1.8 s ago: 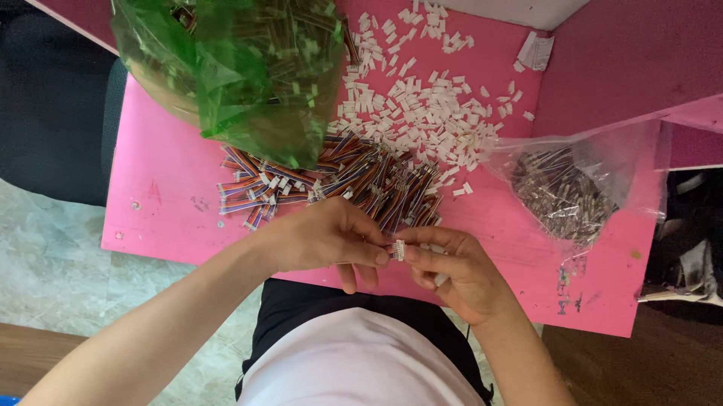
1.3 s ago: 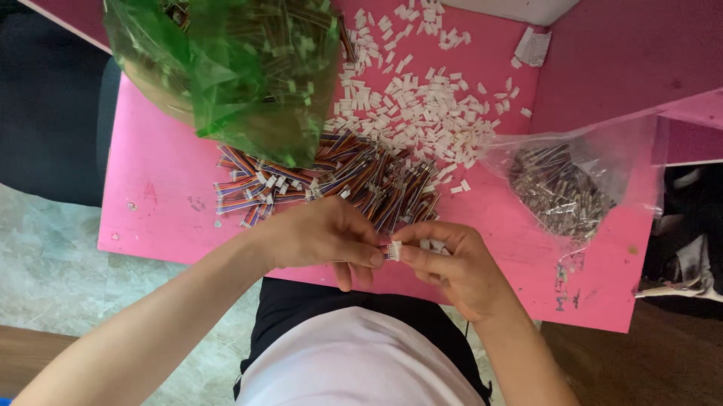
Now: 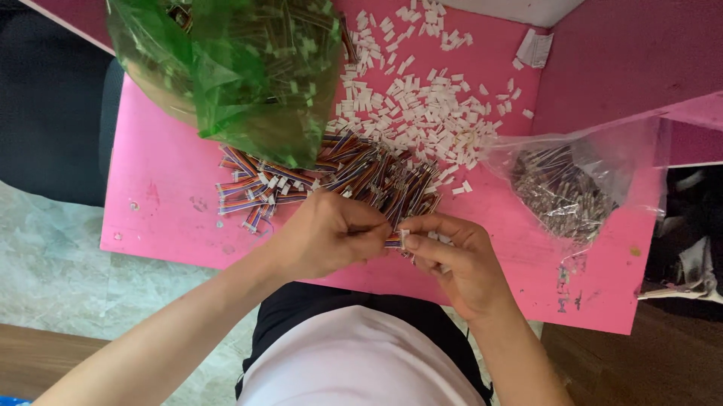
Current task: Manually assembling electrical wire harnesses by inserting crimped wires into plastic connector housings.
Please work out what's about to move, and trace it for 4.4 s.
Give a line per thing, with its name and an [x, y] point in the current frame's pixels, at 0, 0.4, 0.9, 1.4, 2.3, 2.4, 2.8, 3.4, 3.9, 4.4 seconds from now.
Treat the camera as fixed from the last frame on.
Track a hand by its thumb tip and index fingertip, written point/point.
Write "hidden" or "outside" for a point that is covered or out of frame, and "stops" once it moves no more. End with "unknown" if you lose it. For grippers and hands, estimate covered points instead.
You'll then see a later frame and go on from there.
multicolored ribbon cable: [391, 242] [388, 237] [386, 238] [373, 247] hidden hidden hidden hidden hidden hidden
multicolored ribbon cable: hidden hidden hidden hidden hidden hidden [372, 215] [360, 258] [317, 260] [341, 271]
white connector housing: hidden hidden hidden hidden hidden hidden hidden hidden [367, 227] [376, 263]
handful of white connector housings: [441, 239] [437, 239] [432, 241] [428, 244] [442, 262] hidden hidden hidden [405, 272] [406, 279]
left hand: [378, 242]/[373, 245] [379, 243]/[378, 246] [378, 242]/[382, 243] [376, 237]/[364, 235] [369, 221]/[355, 203] [365, 203]/[360, 197] [366, 194]/[367, 199] [383, 247]/[389, 259] [348, 238]/[361, 252] [351, 272]/[364, 283]
right hand: [413, 243]/[404, 228] [404, 243]/[400, 229] [402, 246]/[396, 232] [399, 251]/[391, 239] [433, 232]/[416, 231] [418, 232]/[403, 234] [373, 241]/[364, 243] [417, 233]/[394, 229] [404, 254]/[385, 223] [378, 283]/[371, 266]

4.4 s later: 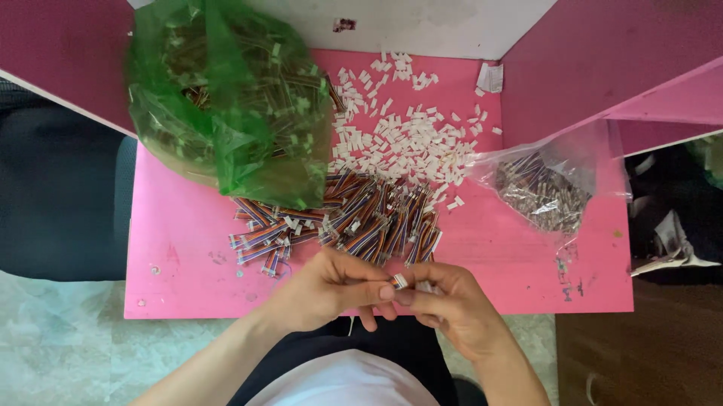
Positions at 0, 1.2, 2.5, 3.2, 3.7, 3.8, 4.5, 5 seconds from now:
multicolored ribbon cable: [375, 291] [409, 305] hidden hidden hidden hidden hidden hidden
multicolored ribbon cable: hidden hidden hidden [379, 228] [376, 299] [381, 311] stops
white connector housing: [400, 281] [419, 300] hidden hidden hidden hidden hidden hidden
handful of white connector housings: [429, 290] [458, 317] [440, 288] hidden hidden hidden [433, 305] [439, 307]
left hand: [385, 290]/[397, 298] [408, 314]/[405, 321] [275, 233]/[279, 233] [374, 252]/[371, 253] [388, 276]/[399, 284] [399, 295]/[406, 303] [387, 312]/[397, 319] [385, 313]/[395, 318]
right hand: [406, 298]/[395, 285] [432, 304]/[420, 289] [432, 256]/[422, 259] [385, 267]/[379, 271] [424, 269]/[401, 271] [409, 266]/[396, 267] [412, 297]/[396, 274] [416, 305]/[402, 286]

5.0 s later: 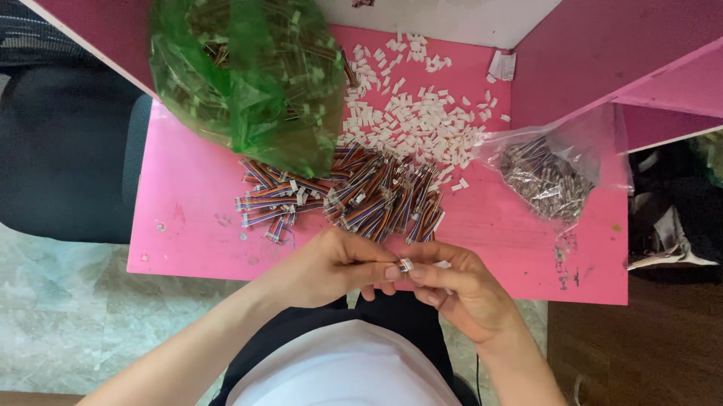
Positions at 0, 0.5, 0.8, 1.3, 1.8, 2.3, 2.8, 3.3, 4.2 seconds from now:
multicolored ribbon cable: [382, 274] [378, 277] [362, 277] [370, 274] [389, 270] [394, 257] [385, 251] hidden hidden
handful of white connector housings: [442, 274] [447, 283] [446, 290] [444, 283] [446, 271] [448, 266] [436, 266] hidden hidden
left hand: [390, 271]/[399, 278] [387, 278]/[388, 289] [385, 274]/[386, 288] [384, 273]/[383, 283] [392, 277]/[385, 286] [390, 265]/[393, 267] [379, 262]/[380, 260] [381, 237]/[367, 228] [411, 251]/[421, 262]
right hand: [419, 270]/[406, 253] [420, 274]/[406, 265] [423, 273]/[409, 263] [417, 273]/[406, 263] [414, 273]/[407, 267] [410, 263]/[406, 248] [402, 261]/[396, 252] [431, 239]/[416, 249] [434, 242]/[412, 240]

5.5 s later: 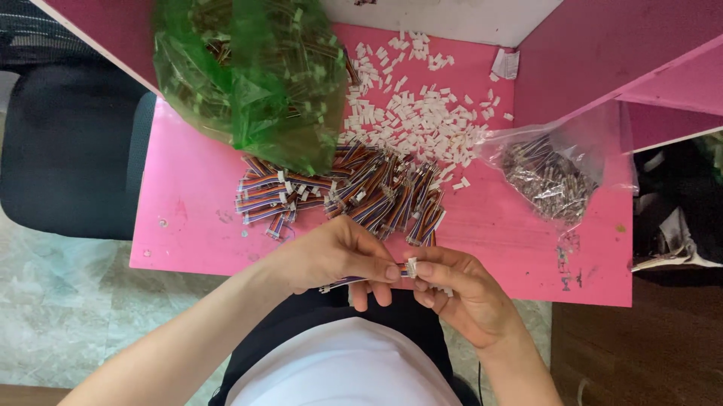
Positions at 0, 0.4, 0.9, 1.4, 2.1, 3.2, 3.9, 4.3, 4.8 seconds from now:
multicolored ribbon cable: [361, 277] [360, 278] [394, 264] [390, 261] [382, 258] [398, 249] [396, 249] [390, 249] hidden
white connector housing: [411, 267] [411, 268] [406, 263] [402, 261] [392, 260] [409, 250] [405, 251] [397, 251] hidden
handful of white connector housings: [445, 291] [447, 292] [443, 281] [439, 271] [428, 270] [433, 281] [432, 281] hidden hidden
left hand: [391, 274]/[393, 284] [388, 275]/[393, 283] [393, 271]/[389, 281] [388, 264]/[383, 278] [373, 266]/[369, 267] [391, 269]/[383, 260] [387, 267]/[381, 258] [381, 264]/[379, 256] [294, 197]/[297, 194]
right hand: [427, 269]/[411, 258] [428, 270]/[412, 259] [418, 266]/[409, 256] [406, 267]/[404, 257] [395, 267]/[392, 256] [418, 254]/[407, 244] [417, 257]/[406, 245] [406, 256]/[400, 245] [395, 244]/[396, 247]

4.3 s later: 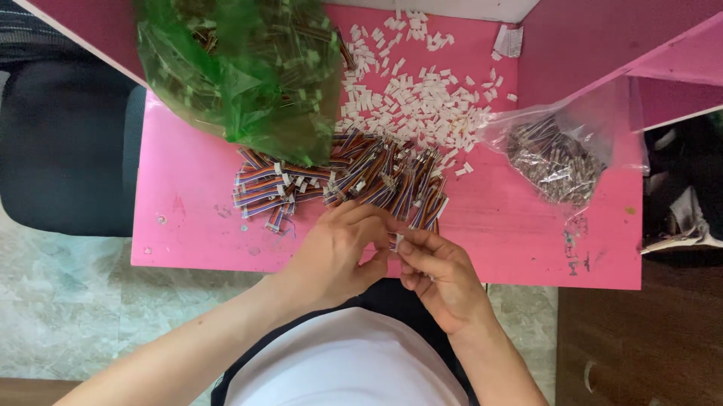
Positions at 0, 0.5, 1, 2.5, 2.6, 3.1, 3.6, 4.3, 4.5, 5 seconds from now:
multicolored ribbon cable: hidden hidden [414, 201] [391, 249] [391, 254] [389, 252] [388, 255] [356, 266] [360, 266] [349, 272]
white connector housing: hidden hidden hidden [414, 241] [413, 249] [410, 243] [409, 247] [407, 255] [406, 255] [404, 268]
left hand: [382, 257]/[379, 249] [292, 190]/[295, 187] [382, 231]/[381, 222] [398, 246]/[402, 258] [397, 257]/[399, 270] [393, 250]/[405, 255] [392, 254]/[402, 259] [385, 261]/[385, 274] [384, 263]/[386, 275] [376, 270]/[381, 284]
right hand: [408, 247]/[402, 236] [398, 234]/[399, 237] [407, 227]/[404, 237] [423, 244]/[409, 227] [422, 244]/[411, 229] [419, 244]/[411, 233] [417, 253]/[400, 236] [425, 257]/[410, 244] [424, 257]/[411, 244] [420, 270]/[406, 259]

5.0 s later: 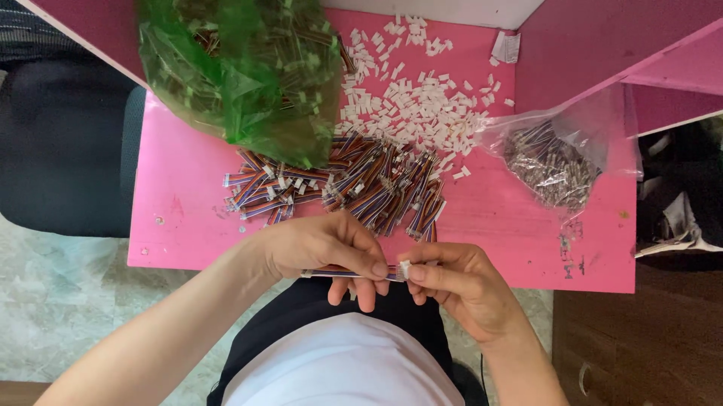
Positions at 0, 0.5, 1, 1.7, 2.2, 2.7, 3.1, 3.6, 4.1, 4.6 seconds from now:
multicolored ribbon cable: [350, 273] [358, 274] [395, 267] [391, 260] [389, 257] [392, 246] [381, 248] [383, 242] hidden hidden
white connector housing: [404, 270] [409, 266] [407, 265] [403, 261] [402, 261] [402, 247] [392, 252] [393, 245] hidden hidden
handful of white connector housings: hidden hidden [441, 263] [437, 261] [435, 260] [434, 254] [427, 258] [422, 255] hidden hidden
left hand: [377, 271]/[382, 285] [389, 270]/[392, 281] [393, 271]/[386, 281] [383, 268]/[373, 268] [384, 265]/[377, 268] [385, 254]/[382, 262] [375, 255]/[376, 260] [376, 253]/[377, 251] [304, 191]/[302, 159] [404, 225]/[408, 225]
right hand: [420, 271]/[406, 260] [426, 269]/[412, 258] [420, 267]/[413, 259] [411, 266]/[405, 255] [411, 267]/[407, 259] [405, 257]/[402, 245] [394, 260]/[393, 247] [393, 254]/[391, 243] [392, 219]/[406, 231] [417, 234]/[419, 241]

